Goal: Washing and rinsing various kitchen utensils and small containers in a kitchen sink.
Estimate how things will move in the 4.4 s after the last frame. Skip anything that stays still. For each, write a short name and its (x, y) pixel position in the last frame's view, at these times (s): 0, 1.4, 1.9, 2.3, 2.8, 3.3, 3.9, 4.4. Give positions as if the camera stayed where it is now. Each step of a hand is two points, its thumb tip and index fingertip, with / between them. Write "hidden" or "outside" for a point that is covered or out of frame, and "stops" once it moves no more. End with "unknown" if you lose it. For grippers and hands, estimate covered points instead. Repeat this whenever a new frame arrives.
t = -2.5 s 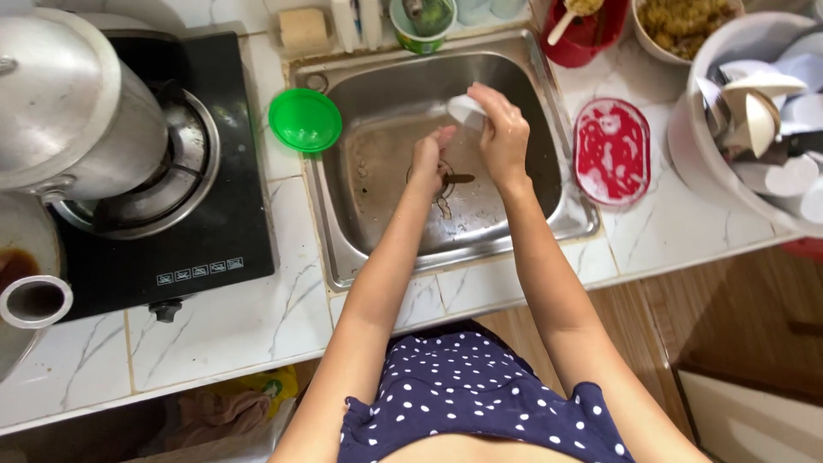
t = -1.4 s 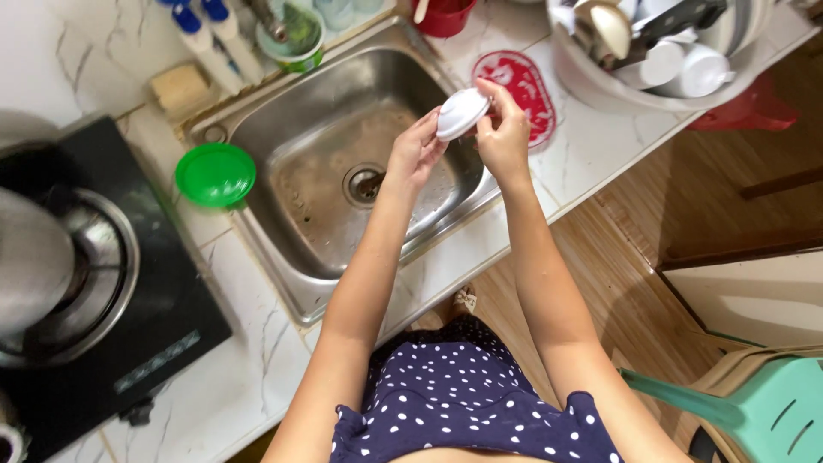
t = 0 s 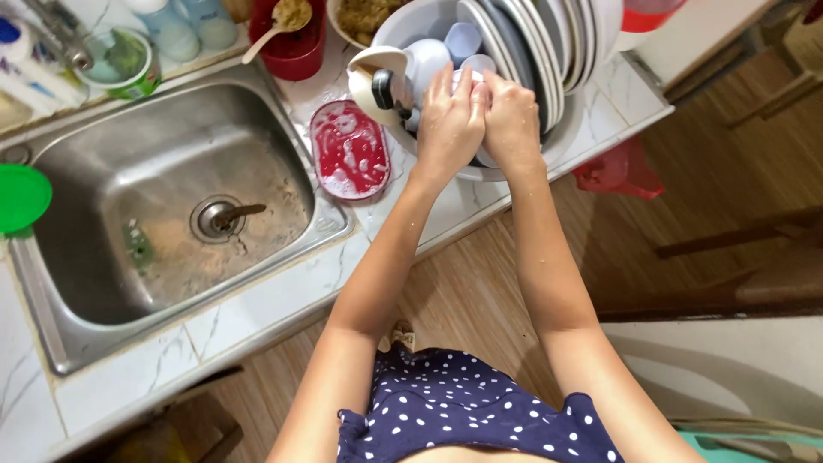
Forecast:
small white round lid: (465, 81) (429, 102) hidden hidden hidden hidden hidden hidden
red oval lid with printed label: (350, 150) (197, 173) (155, 176) (141, 170) (172, 182) (148, 187) (152, 155) (159, 154)
left hand: (479, 89)/(468, 67) (195, 196)/(181, 186) (134, 202)/(113, 185) (121, 185)/(115, 174) (139, 197)/(142, 189) (122, 209)/(117, 193) (123, 179)/(126, 163) (152, 188)/(150, 187)
right hand: (478, 83)/(480, 70) (183, 234)/(179, 227) (86, 94)/(61, 45) (73, 118)/(61, 107) (106, 131)/(102, 134) (129, 142)/(121, 141) (98, 112)/(88, 107) (144, 135)/(147, 126)

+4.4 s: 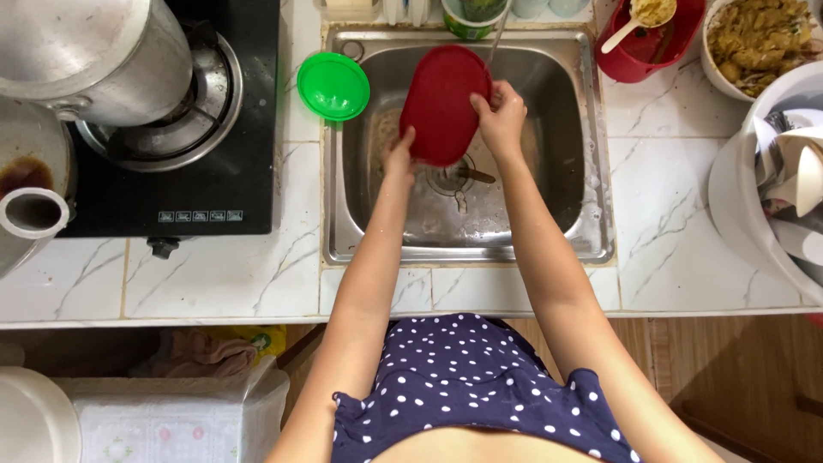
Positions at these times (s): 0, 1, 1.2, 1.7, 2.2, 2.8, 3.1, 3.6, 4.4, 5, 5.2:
red oval lid with printed label: (445, 105) (436, 109) (452, 123) (484, 140) (472, 143) (449, 132) (443, 137) (424, 114) (441, 125) (449, 114) (459, 112)
left hand: (414, 129)/(408, 125) (421, 95)/(448, 107) (437, 102)/(439, 105) (454, 101)/(462, 102) (469, 111)/(472, 106) (431, 120)/(454, 112) (421, 116)/(442, 104) (374, 102)/(395, 90) (458, 94)/(429, 82) (483, 94)/(459, 79) (477, 88)/(448, 70)
right hand: (472, 95)/(478, 87) (439, 121)/(438, 102) (461, 96)/(456, 91) (468, 79)/(463, 82) (481, 97)/(463, 86) (466, 85)/(484, 78) (448, 76)/(477, 63) (461, 105)/(460, 92) (481, 91)/(471, 106) (497, 77)/(482, 89) (499, 76)/(489, 96)

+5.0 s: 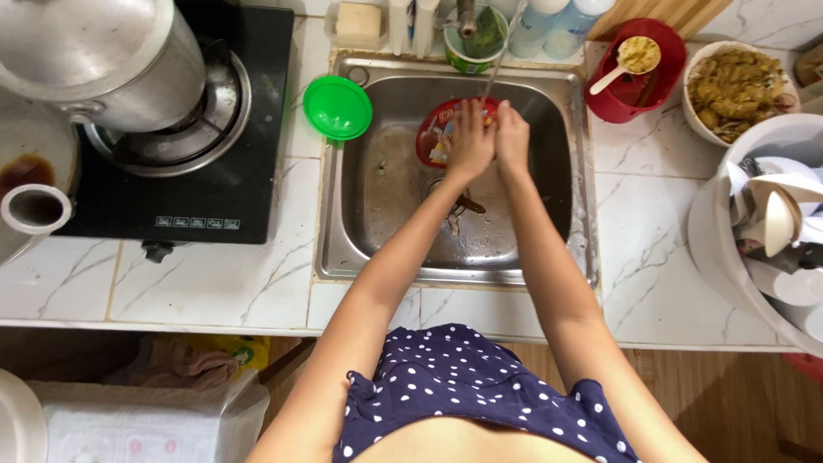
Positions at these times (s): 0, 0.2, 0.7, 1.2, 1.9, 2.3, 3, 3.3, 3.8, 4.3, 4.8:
red oval lid with printed label: (457, 134) (467, 132) (456, 115) (456, 149) (462, 145) (466, 144) (430, 134) (444, 126) (475, 148) (436, 137) (485, 133)
left hand: (490, 117)/(467, 102) (484, 111)/(457, 93) (478, 133)/(485, 142) (443, 155)/(442, 152) (423, 141)/(432, 146) (429, 151)/(431, 145) (406, 159)/(384, 115) (404, 156)/(405, 151) (418, 140)/(426, 141) (385, 163)/(393, 162) (451, 134)/(454, 133)
right hand: (504, 102)/(489, 112) (507, 101)/(496, 119) (481, 130)/(481, 136) (455, 131)/(458, 119) (482, 89)/(489, 68) (488, 88)/(493, 91) (472, 128)/(466, 129) (471, 79)/(469, 71) (524, 128)/(527, 121) (469, 83)/(473, 84) (488, 78)/(487, 63)

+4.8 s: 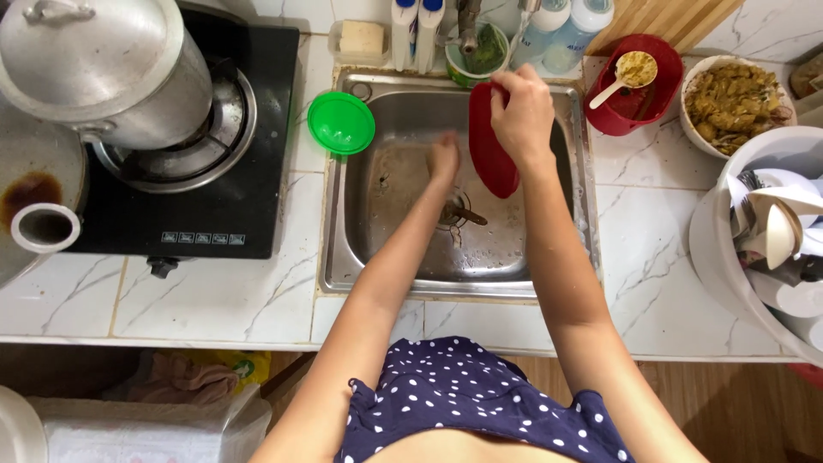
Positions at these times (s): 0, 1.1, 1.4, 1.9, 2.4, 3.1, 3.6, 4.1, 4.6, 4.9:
red oval lid with printed label: (491, 141) (477, 124) (486, 149) (534, 190) (573, 213) (815, 141) outside outside (754, 161) (754, 161)
left hand: (457, 143)/(459, 142) (432, 159)/(444, 165) (440, 178)/(448, 180) (467, 184)/(483, 187) (535, 210)/(558, 197) (728, 166)/(762, 136) outside (822, 193)/outside (744, 160)/(755, 157) (592, 138)/(594, 138)
right hand: (495, 88)/(494, 74) (511, 73)/(517, 63) (501, 148)/(500, 134) (543, 206)/(543, 188) (590, 221)/(614, 190) (726, 209)/(722, 192) (724, 225)/(729, 211) (743, 226)/(744, 211) (708, 212)/(710, 197) (634, 156)/(656, 140)

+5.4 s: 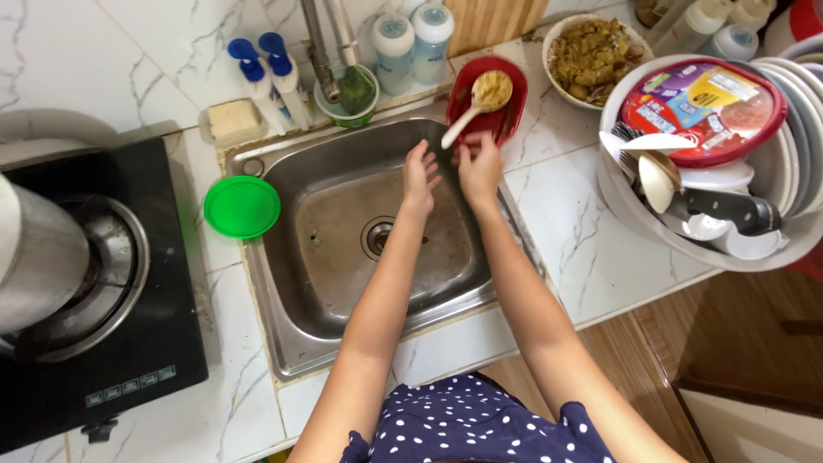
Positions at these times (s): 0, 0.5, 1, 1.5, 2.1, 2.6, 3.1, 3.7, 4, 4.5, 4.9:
red oval plastic container: (486, 103) (380, 191) (375, 211) (357, 214) (354, 210) (350, 210) (346, 211) (337, 216) stops
white plastic serving spoon: (484, 99) (376, 186) (378, 203) (368, 201) (369, 200) (374, 189) (371, 195) (368, 220) (356, 207) stops
left hand: (423, 143)/(423, 143) (355, 210)/(350, 195) (347, 224)/(340, 212) (329, 225)/(322, 214) (364, 232)/(359, 219) (366, 230)/(365, 221) (360, 233)/(362, 227) (358, 243)/(348, 230) (349, 227)/(350, 231) (323, 213)/(353, 228) (329, 212)/(353, 222)
right hand: (462, 144)/(467, 141) (398, 192)/(390, 183) (329, 114)/(325, 66) (338, 172)/(335, 171) (355, 209)/(350, 205) (353, 214)/(357, 212) (352, 218)/(351, 214) (342, 210)/(341, 207) (322, 193)/(322, 196) (339, 219)/(346, 211) (351, 199)/(347, 199)

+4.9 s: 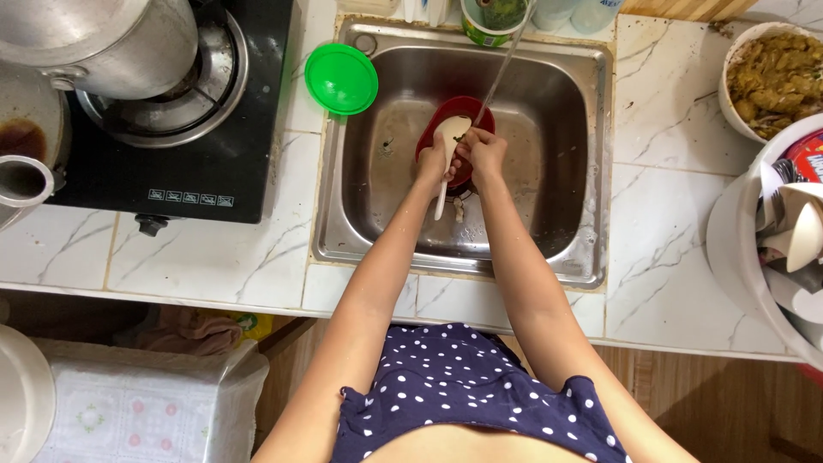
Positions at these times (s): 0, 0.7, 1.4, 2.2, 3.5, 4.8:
white plastic serving spoon: (450, 138) (458, 124) (459, 132) (453, 127) (472, 126) (476, 131)
left hand: (439, 132)/(455, 154) (452, 122)/(466, 139) (451, 143)/(459, 150) (453, 135)/(449, 159) (457, 139)/(465, 137) (463, 135)/(463, 135)
right hand: (469, 130)/(464, 128) (472, 118)/(474, 118) (478, 106)/(479, 138) (460, 141)/(465, 134) (481, 116)/(482, 113) (484, 116)/(487, 115)

